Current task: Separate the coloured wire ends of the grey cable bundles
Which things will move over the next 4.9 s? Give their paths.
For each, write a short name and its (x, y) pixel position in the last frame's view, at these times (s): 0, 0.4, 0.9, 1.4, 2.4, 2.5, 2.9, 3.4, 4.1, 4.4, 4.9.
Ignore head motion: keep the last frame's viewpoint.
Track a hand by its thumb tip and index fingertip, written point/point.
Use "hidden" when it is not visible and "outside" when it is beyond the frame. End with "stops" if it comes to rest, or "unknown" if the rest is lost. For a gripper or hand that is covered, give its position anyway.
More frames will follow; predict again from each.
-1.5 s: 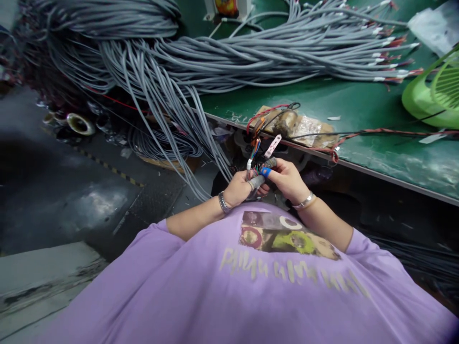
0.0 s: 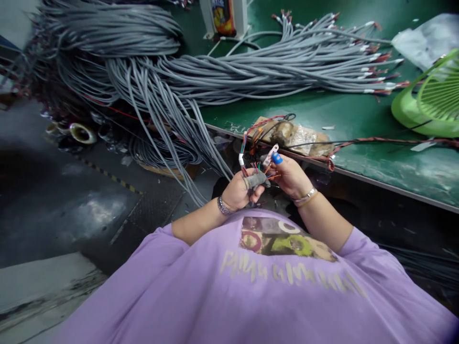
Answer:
right hand: (275, 152)/(270, 163) (278, 149)/(274, 161) (282, 138)/(265, 153) (285, 140)/(267, 158) (262, 176)/(266, 179) (262, 176)/(267, 178) (283, 145)/(270, 161) (282, 137)/(269, 152) (277, 142)/(268, 157) (277, 140)/(267, 152) (283, 139)/(268, 155)

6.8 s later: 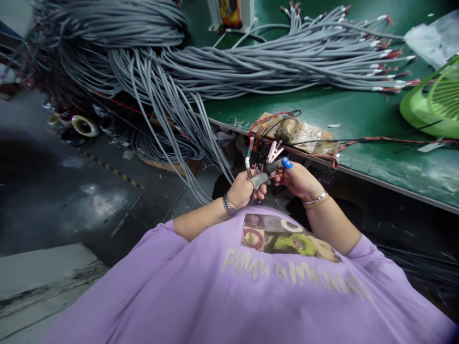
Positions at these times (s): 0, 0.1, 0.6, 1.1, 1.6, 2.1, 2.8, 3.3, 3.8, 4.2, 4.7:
left hand: (272, 174)/(263, 183) (268, 170)/(261, 179) (271, 176)/(265, 186) (265, 172)/(260, 181) (261, 170)/(258, 180) (270, 167)/(266, 177) (271, 170)/(266, 178) (269, 167)/(265, 176) (270, 168)/(265, 177) (267, 170)/(262, 179) (263, 164)/(261, 173)
right hand: (280, 164)/(273, 172) (276, 171)/(271, 173) (263, 168)/(267, 172) (262, 169)/(265, 172) (270, 167)/(274, 173) (287, 140)/(274, 157) (294, 135)/(269, 152) (284, 141)/(274, 154) (287, 136)/(269, 150) (295, 136)/(270, 151) (288, 142)/(273, 155)

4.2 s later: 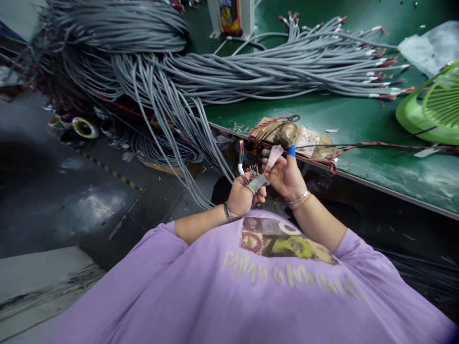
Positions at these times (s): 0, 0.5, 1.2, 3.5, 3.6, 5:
grey cable with coloured wire ends: (255, 179) (254, 174) (255, 176) (256, 192) (255, 191) (250, 185)
left hand: (266, 174)/(262, 183) (263, 168)/(260, 176) (265, 171)/(260, 179) (270, 208)/(274, 182) (271, 206)/(272, 180) (264, 180)/(257, 191)
right hand: (293, 141)/(270, 155) (287, 146)/(272, 159) (286, 143)/(272, 155) (257, 197)/(259, 191) (267, 187)/(272, 185) (262, 181)/(263, 176)

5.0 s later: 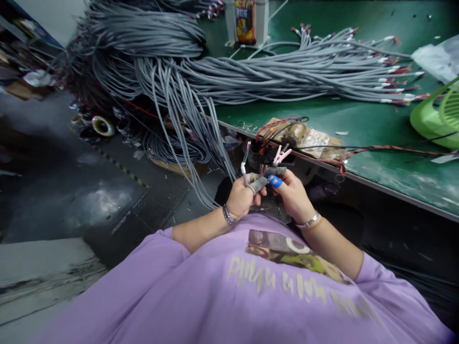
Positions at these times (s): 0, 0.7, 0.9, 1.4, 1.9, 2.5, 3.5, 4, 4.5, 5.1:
left hand: (270, 176)/(262, 189) (269, 178)/(261, 189) (264, 172)/(258, 182) (274, 180)/(262, 191) (270, 173)/(263, 183) (266, 174)/(259, 182) (268, 177)/(260, 184) (270, 181)/(260, 189) (267, 178)/(260, 186) (275, 187)/(263, 194)
right hand: (269, 178)/(269, 174) (268, 177)/(270, 177) (268, 181)/(271, 181) (268, 176)/(270, 175) (269, 171)/(273, 175) (267, 176)/(273, 181) (272, 177)/(273, 178) (287, 168)/(275, 179) (270, 180)/(274, 184) (267, 178)/(270, 178)

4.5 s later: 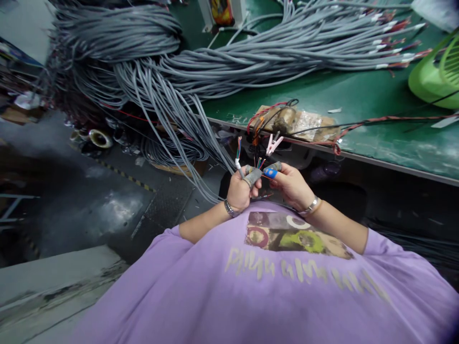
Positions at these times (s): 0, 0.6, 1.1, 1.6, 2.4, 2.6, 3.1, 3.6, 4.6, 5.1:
grey cable with coloured wire ends: (252, 174) (257, 178) (257, 176) (257, 176) (253, 172) (253, 168) (260, 164) (260, 166) (260, 166) (258, 169)
left hand: (262, 169)/(257, 178) (270, 177)/(261, 185) (269, 172)/(260, 181) (269, 172)/(260, 182) (261, 167)/(254, 175) (265, 165)/(256, 172) (270, 164)/(265, 168) (270, 166)/(265, 168) (271, 164)/(262, 169) (269, 166)/(261, 174)
right hand: (264, 172)/(270, 174) (261, 169)/(266, 169) (274, 162)/(272, 166) (264, 166)/(269, 169) (277, 155)/(276, 163) (289, 135)/(276, 154) (284, 123)/(267, 142) (290, 122)/(269, 143) (282, 122)/(269, 141) (281, 128)/(269, 142)

